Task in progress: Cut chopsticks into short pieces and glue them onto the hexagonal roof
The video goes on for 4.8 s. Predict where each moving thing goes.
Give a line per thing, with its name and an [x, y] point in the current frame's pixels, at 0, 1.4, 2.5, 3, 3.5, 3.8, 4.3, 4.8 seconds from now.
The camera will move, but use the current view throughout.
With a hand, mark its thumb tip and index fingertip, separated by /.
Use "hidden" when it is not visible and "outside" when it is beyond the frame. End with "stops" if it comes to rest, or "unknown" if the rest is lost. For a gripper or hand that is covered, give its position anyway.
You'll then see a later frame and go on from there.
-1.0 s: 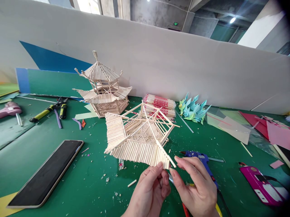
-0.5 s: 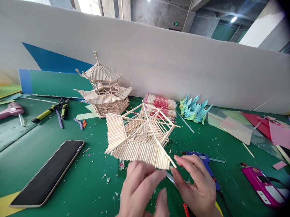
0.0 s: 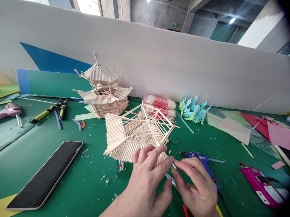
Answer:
left hand: [166, 180]/[176, 163] [165, 169]/[175, 161] stops

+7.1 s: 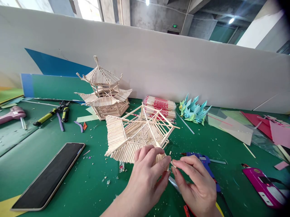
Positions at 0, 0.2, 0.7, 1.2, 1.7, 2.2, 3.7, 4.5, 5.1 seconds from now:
left hand: [167, 168]/[174, 160] [167, 168]/[174, 160] [166, 168]/[174, 161] [167, 169]/[174, 161] [167, 170]/[173, 161] [165, 177]/[170, 159] [131, 190]/[135, 191] [133, 197]/[140, 193] [178, 205]/outside
right hand: [177, 168]/[173, 164] [177, 168]/[173, 164] [177, 168]/[173, 164] [176, 168]/[173, 164] [176, 169]/[174, 162] [188, 172]/[187, 164] [176, 154]/[172, 153] [176, 151]/[175, 152] [181, 214]/[174, 208]

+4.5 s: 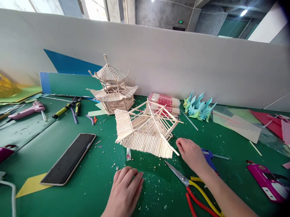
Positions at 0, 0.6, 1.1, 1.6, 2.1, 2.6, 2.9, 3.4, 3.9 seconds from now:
short chopstick piece: hidden hidden [179, 167] [176, 155] [175, 154] [175, 153] [175, 154] [175, 154] [176, 156]
left hand: [139, 180]/[145, 176] [180, 185]/[176, 201] [170, 178]/[172, 183] [161, 177]/[166, 181] [160, 173]/[165, 177] [159, 173]/[165, 176] [159, 174]/[164, 176] [161, 175]/[165, 177] [170, 178]/[173, 181]
right hand: [179, 143]/[177, 145] [182, 193]/[176, 187] [183, 174]/[182, 173] [178, 160]/[178, 161] [177, 160]/[178, 162] [177, 159]/[177, 160] [177, 160]/[177, 161] [177, 159]/[177, 160] [179, 164]/[178, 163]

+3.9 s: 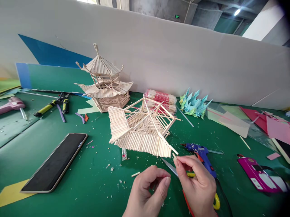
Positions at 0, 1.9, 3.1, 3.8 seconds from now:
blue hot glue gun: [201, 151] [222, 182] [212, 180] [212, 182]
short chopstick piece: [174, 156] [168, 188] [164, 185] [164, 187]
left hand: [169, 179]/[172, 182] [173, 191]/[173, 195] [164, 188]/[166, 187] [165, 189]/[165, 192]
right hand: [177, 163]/[177, 163] [218, 201]/[218, 204] [207, 194]/[203, 188] [207, 193]/[203, 189]

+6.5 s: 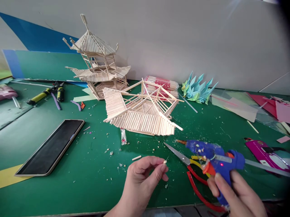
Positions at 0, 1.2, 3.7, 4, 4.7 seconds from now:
blue hot glue gun: [217, 158] [214, 140] stops
short chopstick piece: [165, 162] [173, 166] [175, 129] stops
left hand: [166, 166]/[166, 166] [175, 171]/[173, 175] unknown
right hand: [216, 175]/[210, 178] [177, 178]/[174, 172] [178, 135]/[179, 134] [178, 136]/[180, 135] [179, 134]/[180, 133]

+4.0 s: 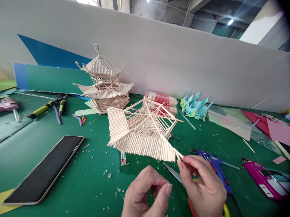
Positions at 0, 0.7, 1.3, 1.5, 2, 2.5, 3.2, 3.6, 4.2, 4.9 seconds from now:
left hand: [167, 186]/[170, 191] [168, 168]/[175, 156] [170, 164]/[176, 155] [170, 163]/[176, 156] [169, 163]/[176, 155] [169, 163]/[175, 156] [170, 164]/[175, 156] [171, 163]/[177, 155] [170, 163]/[176, 155] [170, 165]/[177, 156]

